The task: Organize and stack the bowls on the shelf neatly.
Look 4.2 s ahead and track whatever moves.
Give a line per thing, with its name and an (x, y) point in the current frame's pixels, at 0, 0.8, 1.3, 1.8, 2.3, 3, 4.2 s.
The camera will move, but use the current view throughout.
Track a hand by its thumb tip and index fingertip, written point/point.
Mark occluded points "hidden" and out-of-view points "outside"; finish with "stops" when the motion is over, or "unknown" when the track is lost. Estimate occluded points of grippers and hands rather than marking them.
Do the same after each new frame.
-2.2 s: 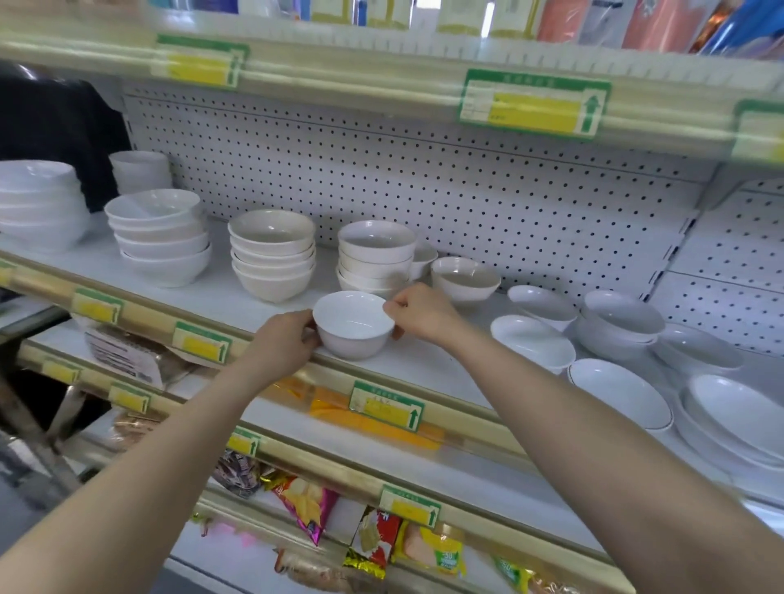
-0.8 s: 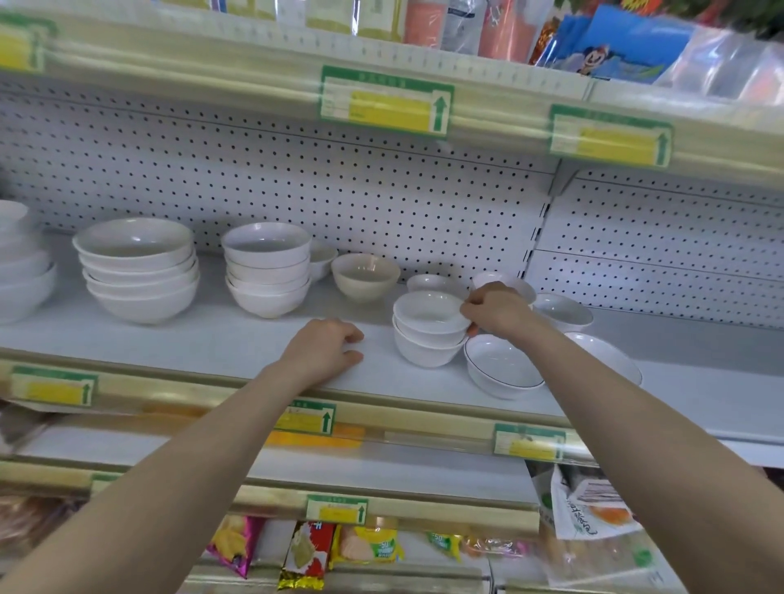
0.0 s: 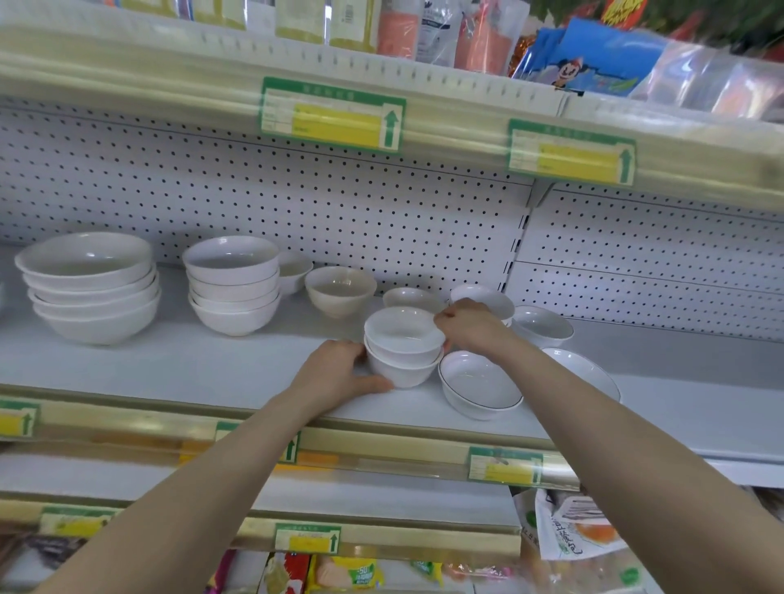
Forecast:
small white bowl: (404, 334) (420, 271) (424, 281) stops
small white bowl: (403, 369) (423, 299) (423, 306) (418, 311) stops
stack of four white bowls: (233, 283) (233, 283) (233, 283) (233, 283) (233, 283) (233, 283) (197, 304)
left hand: (396, 383)/(372, 370) (417, 311)/(382, 307) (423, 307)/(398, 296) (420, 306)/(391, 302) (335, 326)/(323, 300) (282, 328)/(266, 337) (206, 339)/(159, 309)
right hand: (449, 329)/(449, 340) (459, 258)/(467, 265) (446, 269)/(458, 269) (444, 267)/(455, 269) (409, 233)/(408, 248) (287, 259)/(278, 267) (256, 310)/(247, 312)

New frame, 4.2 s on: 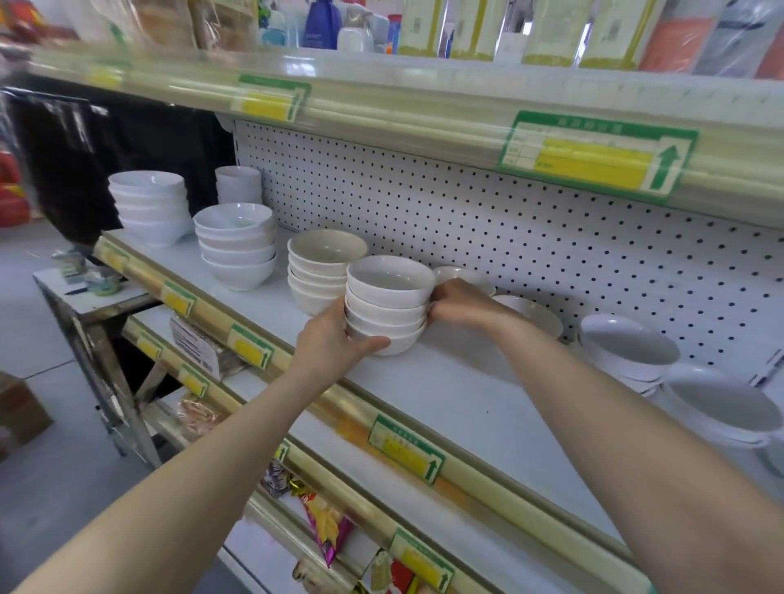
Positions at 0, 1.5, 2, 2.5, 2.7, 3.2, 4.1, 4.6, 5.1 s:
cream bowl: (463, 279) (459, 288) (488, 281) (519, 274) (528, 296) (520, 316) (547, 274) (595, 302) (502, 272)
cream bowl: (532, 316) (532, 316) (532, 316) (532, 316) (530, 328) (530, 334) (544, 305) (580, 341) (486, 315)
right hand: (434, 323)/(425, 322) (498, 272)/(501, 279) unknown

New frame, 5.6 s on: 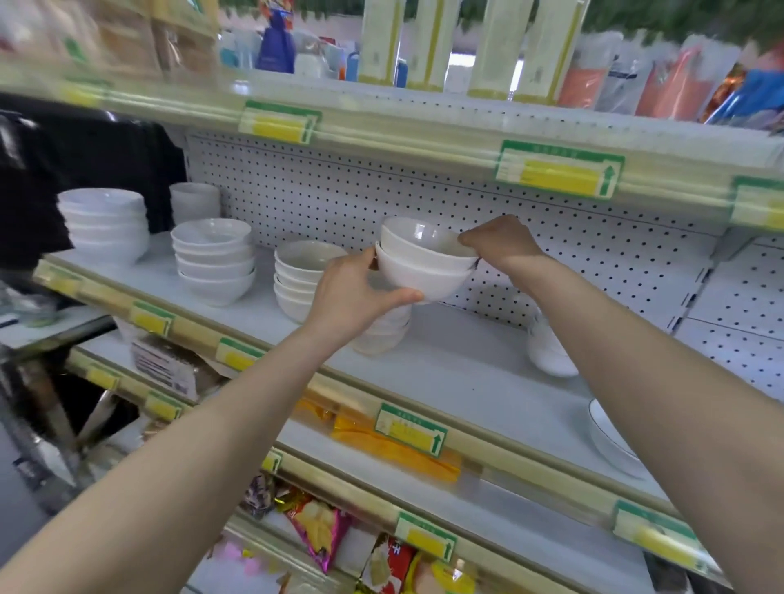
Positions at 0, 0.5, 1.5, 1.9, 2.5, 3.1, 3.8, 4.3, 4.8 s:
cream bowl: (428, 244) (378, 237) (388, 258) (389, 257) (364, 246) stops
cream bowl: (423, 278) (377, 268) (386, 285) (388, 285) (358, 269) stops
shallow white dish with dark rim: (615, 438) (615, 438) (615, 438) (615, 438) (615, 438) (615, 438) (615, 438) (626, 435) (707, 392)
left hand: (421, 292)/(390, 267) (376, 276)/(348, 246) (369, 282)/(344, 245) (368, 275)/(343, 244) (442, 270)/(433, 232) (637, 384)/(628, 342) (598, 393)/(583, 374) (611, 457)/(572, 437) (658, 442)/(642, 406)
right hand: (465, 242)/(477, 249) (420, 229)/(416, 244) (421, 251)/(418, 265) (427, 244)/(426, 261) (511, 274)/(510, 258) (740, 373)/(725, 352) (694, 404)/(703, 425) (667, 420)/(684, 429) (760, 385)/outside

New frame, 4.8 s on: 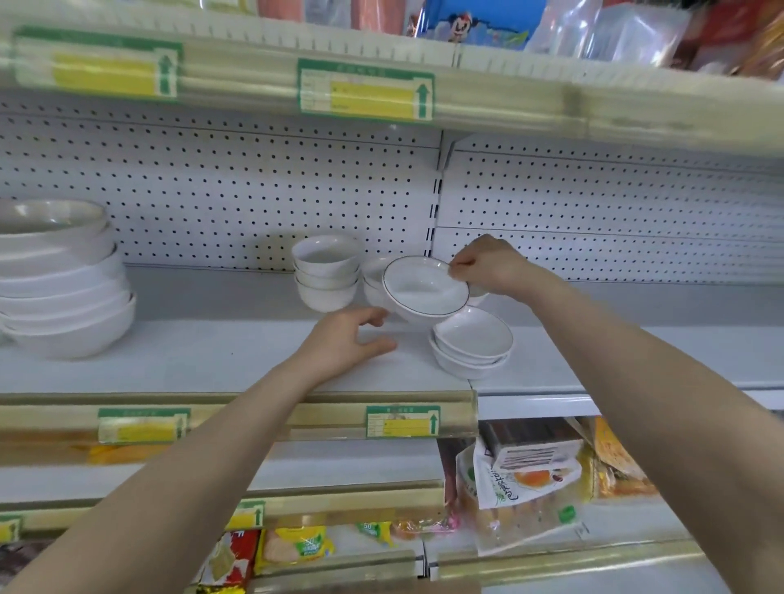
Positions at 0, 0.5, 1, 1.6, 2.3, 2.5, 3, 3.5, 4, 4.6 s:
shallow white dish with dark rim: (425, 288) (475, 318) (493, 330) stops
shallow white dish with dark rim: (457, 287) (457, 287) (457, 287) (462, 285) (482, 252) (485, 258) (482, 307) stops
pair of nested small white bowls: (376, 280) (376, 280) (376, 280) (376, 280) (376, 280) (376, 280) (376, 280) (376, 280) (376, 280) (396, 280)
left hand: (394, 344)/(386, 316) (468, 371)/(450, 325) (428, 358)/(437, 330) (435, 275)/(435, 257) (418, 275)/(419, 275) (455, 298)/(434, 290) (488, 358)/(462, 305) (487, 375)/(458, 314) (423, 360)/(421, 323) (381, 311)/(366, 293)
right hand: (458, 270)/(473, 283) (496, 303)/(506, 316) (500, 280)/(494, 297) (485, 273)/(481, 280) (510, 249)/(500, 261) (510, 251)/(512, 260) (509, 291)/(505, 304) (504, 271)/(490, 299) (489, 263)/(483, 290) (415, 258)/(417, 266)

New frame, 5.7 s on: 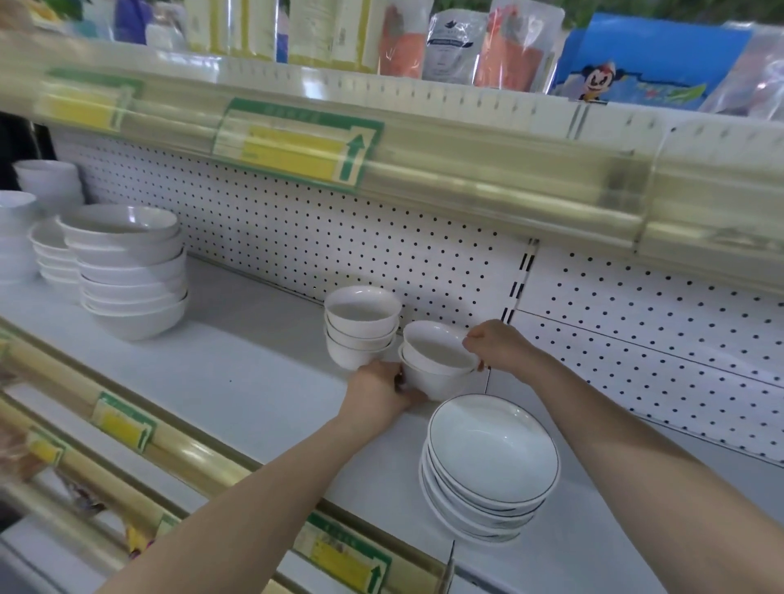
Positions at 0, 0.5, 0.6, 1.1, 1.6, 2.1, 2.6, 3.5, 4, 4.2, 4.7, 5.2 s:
pair of nested small white bowls: (437, 359) (418, 280) (399, 272) (368, 285) (368, 289) (369, 290) (370, 292) (366, 289) stops
left hand: (424, 396)/(398, 396) (399, 318)/(375, 314) (386, 313)/(356, 308) (363, 313)/(334, 320) (369, 331)/(350, 295) (371, 350)/(356, 310) (374, 332)/(354, 298) (369, 328)/(352, 290) (365, 327)/(345, 305) (364, 327)/(347, 303) (366, 334)/(351, 296) (367, 309)/(351, 288)
right hand: (472, 345)/(474, 357) (458, 272)/(457, 281) (441, 266)/(430, 278) (413, 280)/(403, 291) (413, 275)/(411, 290) (396, 278)/(402, 302) (402, 275)/(400, 297) (395, 266)/(405, 286) (387, 264)/(399, 280) (388, 262)/(396, 288) (397, 262)/(402, 288) (396, 265)/(402, 290)

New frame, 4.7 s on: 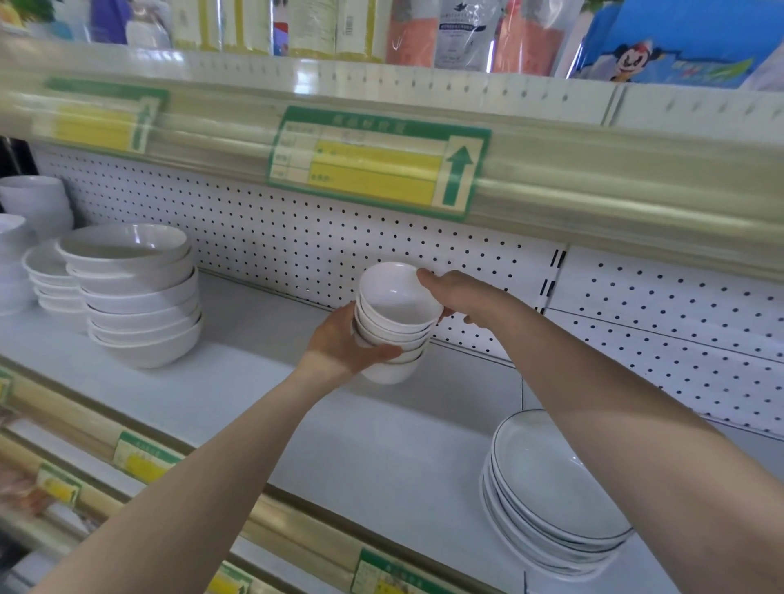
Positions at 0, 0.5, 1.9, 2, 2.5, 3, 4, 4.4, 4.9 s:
left hand: (401, 348)/(380, 307) (401, 322)/(381, 300) (396, 354)/(371, 324) (395, 353)/(370, 325) (396, 351)/(372, 320) (380, 325)/(367, 311) (367, 316)/(351, 293) (440, 343)/(436, 305) (561, 536)/(530, 463)
right hand: (426, 269)/(429, 294) (423, 271)/(431, 297) (421, 270)/(429, 293) (418, 269)/(427, 291) (422, 270)/(428, 292) (441, 284)/(442, 300) (455, 280)/(453, 299) (541, 314)/(528, 326) (595, 430)/(579, 427)

